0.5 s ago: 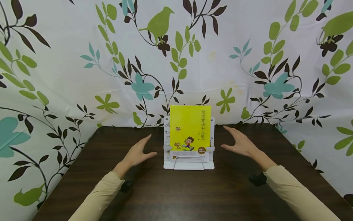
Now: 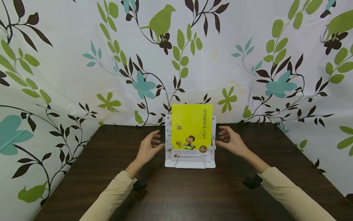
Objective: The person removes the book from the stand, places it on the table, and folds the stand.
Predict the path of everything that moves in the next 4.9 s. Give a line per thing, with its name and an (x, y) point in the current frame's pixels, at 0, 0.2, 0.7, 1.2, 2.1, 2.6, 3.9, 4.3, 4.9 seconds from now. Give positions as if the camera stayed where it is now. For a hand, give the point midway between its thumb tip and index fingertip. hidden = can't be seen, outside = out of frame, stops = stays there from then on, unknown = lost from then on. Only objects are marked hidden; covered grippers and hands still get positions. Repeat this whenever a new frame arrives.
yellow children's book: (192, 131) (192, 131) (192, 131) (192, 131) (192, 131) (190, 131) (190, 124) (191, 119) (194, 117)
left hand: (159, 139) (164, 138) (167, 136) (169, 136) (170, 137) (169, 136) (169, 126) (168, 121) (171, 120)
right hand: (218, 136) (215, 136) (212, 136) (210, 136) (210, 137) (208, 134) (209, 125) (210, 119) (214, 117)

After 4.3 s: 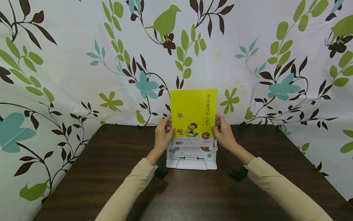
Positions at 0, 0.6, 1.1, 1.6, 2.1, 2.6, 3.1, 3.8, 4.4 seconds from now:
yellow children's book: (194, 120) (197, 118) (203, 126) (213, 139) (224, 149) (237, 156) (243, 161) (248, 166) (250, 167)
left hand: (171, 122) (174, 121) (180, 128) (190, 140) (201, 151) (217, 158) (223, 163) (227, 169) (230, 171)
right hand: (213, 120) (217, 118) (225, 124) (233, 136) (244, 145) (256, 154) (263, 162) (267, 164) (271, 166)

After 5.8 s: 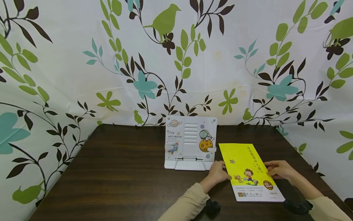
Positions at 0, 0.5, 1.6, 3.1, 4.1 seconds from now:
white folding book stand with space cartoons: (190, 143) (190, 143) (190, 143) (190, 145) (191, 151)
left hand: (230, 175) (221, 170) (164, 141) (164, 141) (168, 155)
right hand: (269, 171) (260, 158) (219, 142) (214, 138) (211, 136)

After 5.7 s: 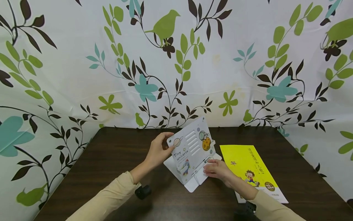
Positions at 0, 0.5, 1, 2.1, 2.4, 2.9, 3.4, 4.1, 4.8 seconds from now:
left hand: (172, 142) (172, 143) (172, 144) (180, 155) (183, 156) (188, 155) (187, 156) (176, 163) (178, 166)
right hand: (206, 167) (201, 166) (199, 166) (202, 161) (203, 159) (204, 157) (204, 156) (197, 161) (194, 161)

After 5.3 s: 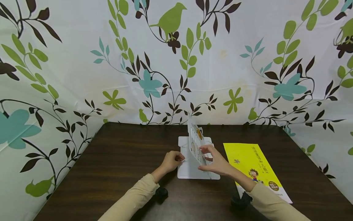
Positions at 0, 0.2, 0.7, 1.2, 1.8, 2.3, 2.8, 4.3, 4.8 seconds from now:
white folding book stand with space cartoons: (197, 152) (198, 152) (200, 152) (202, 152) (202, 153) (202, 153) (201, 152) (193, 150) (189, 153)
left hand: (181, 164) (181, 164) (181, 164) (182, 164) (182, 164) (183, 164) (181, 164) (178, 149) (165, 161)
right hand: (198, 159) (198, 159) (202, 159) (208, 158) (208, 158) (207, 158) (207, 158) (198, 164) (200, 171)

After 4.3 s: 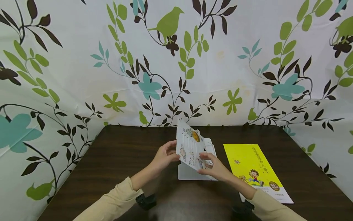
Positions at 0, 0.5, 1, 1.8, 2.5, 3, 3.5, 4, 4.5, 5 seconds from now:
white folding book stand with space cartoons: (193, 151) (189, 154) (190, 158) stops
left hand: (178, 151) (165, 162) (162, 171) stops
right hand: (198, 164) (201, 172) (200, 175) (205, 167) (213, 166) (213, 167) (211, 168) (210, 168) (205, 165) (193, 176)

